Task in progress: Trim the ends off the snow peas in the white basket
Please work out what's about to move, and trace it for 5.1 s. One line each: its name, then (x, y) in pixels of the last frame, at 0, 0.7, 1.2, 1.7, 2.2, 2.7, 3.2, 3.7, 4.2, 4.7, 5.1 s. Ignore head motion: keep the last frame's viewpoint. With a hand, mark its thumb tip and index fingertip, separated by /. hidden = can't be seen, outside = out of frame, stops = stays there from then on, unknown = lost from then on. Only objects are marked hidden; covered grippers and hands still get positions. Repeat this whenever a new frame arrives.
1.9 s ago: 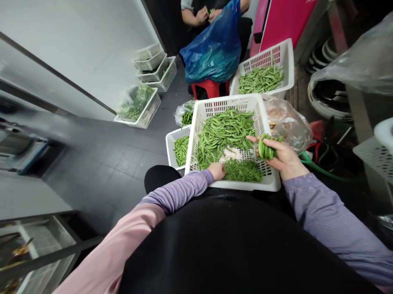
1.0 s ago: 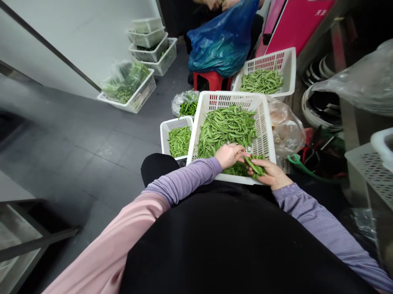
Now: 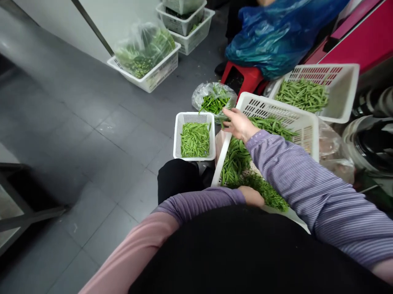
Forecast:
bunch of green snow peas: hidden hidden (284, 194) (289, 199) (295, 199) (336, 191) (291, 191) (312, 198) (313, 193) (301, 194) (322, 194)
left hand: (258, 206)/(256, 209) (258, 208)/(254, 207) (275, 195)/(268, 196) (278, 189)/(268, 190) (289, 203)/(280, 197) (254, 187)/(263, 182) (245, 180)/(241, 180) (274, 194)/(277, 197) (290, 196)/(287, 201) (292, 195)/(285, 197) (294, 191)/(294, 198)
right hand: (222, 109)/(225, 109) (236, 177)/(236, 176) (289, 188)/(289, 190) (292, 200)/(288, 197) (299, 203)/(291, 190) (342, 186)/(341, 179) (284, 190)/(280, 186) (301, 194)/(296, 190) (307, 189)/(301, 185) (300, 197)/(291, 189) (323, 184)/(315, 182)

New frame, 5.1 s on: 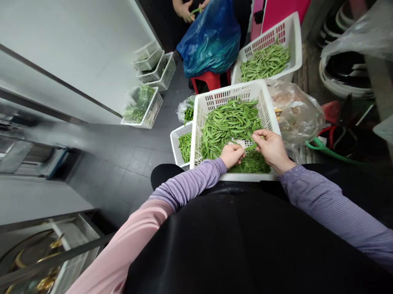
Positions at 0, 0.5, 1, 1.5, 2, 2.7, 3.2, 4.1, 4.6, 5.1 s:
bunch of green snow peas: (258, 142) (247, 148) (293, 130) (240, 153) (245, 149) (245, 146) (281, 130) (247, 150) (259, 139) (254, 145)
left hand: (242, 150)/(243, 156) (239, 147)/(237, 153) (219, 163)/(221, 160) (224, 155)/(225, 156) (234, 151)/(235, 149) (237, 153)/(234, 156) (235, 168)/(243, 164) (239, 151)/(235, 154) (238, 159)/(241, 148) (244, 147)/(241, 153)
right hand: (251, 134)/(250, 135) (240, 150)/(239, 153) (293, 117)/(297, 121) (235, 156)/(232, 154) (239, 150)/(238, 151) (243, 148)/(240, 145) (286, 118)/(284, 123) (241, 153)/(237, 153) (251, 140)/(247, 140) (241, 150)/(245, 149)

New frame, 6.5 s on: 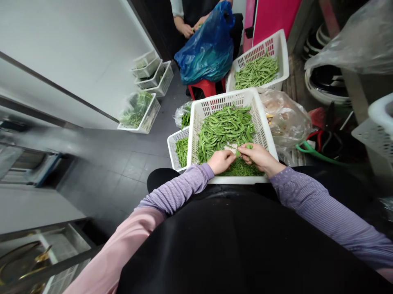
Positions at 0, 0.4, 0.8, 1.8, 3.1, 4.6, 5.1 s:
bunch of green snow peas: (247, 149) (249, 148) (253, 154) (262, 144) (251, 146) (262, 141) (241, 151)
left hand: (236, 155)/(235, 160) (237, 160)/(236, 162) (226, 149)/(231, 141) (218, 162)/(220, 162) (229, 164)/(227, 167) unknown
right hand: (235, 148)/(242, 152) (235, 149)/(243, 151) (239, 154)/(244, 155) (254, 136)/(250, 133) (239, 147)/(239, 145) (249, 135)/(253, 135) (230, 155)/(234, 153)

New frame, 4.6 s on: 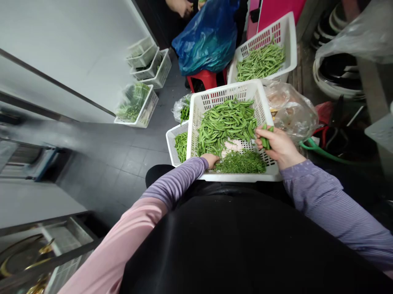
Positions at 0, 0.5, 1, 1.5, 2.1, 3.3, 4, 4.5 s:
bunch of green snow peas: (266, 139) (244, 149) (260, 137) (250, 146) (250, 149) (255, 143) (250, 147) (277, 136)
right hand: (253, 133)/(256, 132) (232, 153)/(235, 150) (255, 145)/(251, 139) (237, 146)/(241, 146) (241, 142)/(243, 146) (243, 140)/(247, 139) (237, 149)/(241, 148) (264, 129)/(266, 131)

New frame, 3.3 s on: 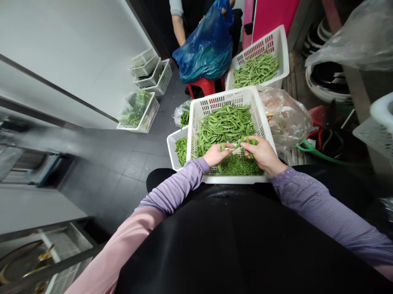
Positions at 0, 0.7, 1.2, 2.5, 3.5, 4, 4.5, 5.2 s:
bunch of green snow peas: (251, 145) (246, 149) (271, 139) (261, 137) (277, 136) (243, 162) (245, 148) (252, 143)
left hand: (230, 154)/(232, 151) (234, 152)/(234, 156) (231, 157)/(231, 162) unknown
right hand: (240, 143)/(243, 142) (234, 152)/(238, 151) (259, 133)/(260, 134) (246, 140)/(250, 140) (267, 126)/(268, 131) (231, 154)/(232, 151) (237, 149)/(237, 146) (238, 147)/(240, 145)

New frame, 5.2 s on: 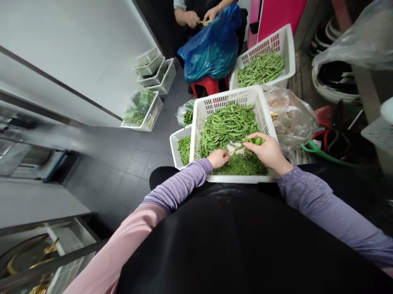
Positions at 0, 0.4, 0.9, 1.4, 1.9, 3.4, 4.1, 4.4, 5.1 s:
bunch of green snow peas: (256, 141) (254, 142) (253, 144) (255, 146) (236, 154) (246, 146) (260, 141) (259, 142) (243, 150)
left hand: (230, 155)/(229, 161) (233, 153)/(236, 152) (234, 146)/(235, 152) (217, 161)/(216, 162) (225, 159)/(224, 159) (230, 152)/(232, 157) (223, 159)/(223, 161) (216, 172)/(219, 168) (236, 161)/(235, 158)
right hand: (241, 145)/(243, 143) (242, 143)/(243, 140) (245, 138)/(248, 138) (247, 136)/(251, 137) (234, 157)/(232, 154) (232, 148)/(239, 147) (251, 132)/(254, 135) (258, 125)/(261, 131) (233, 154)/(235, 153)

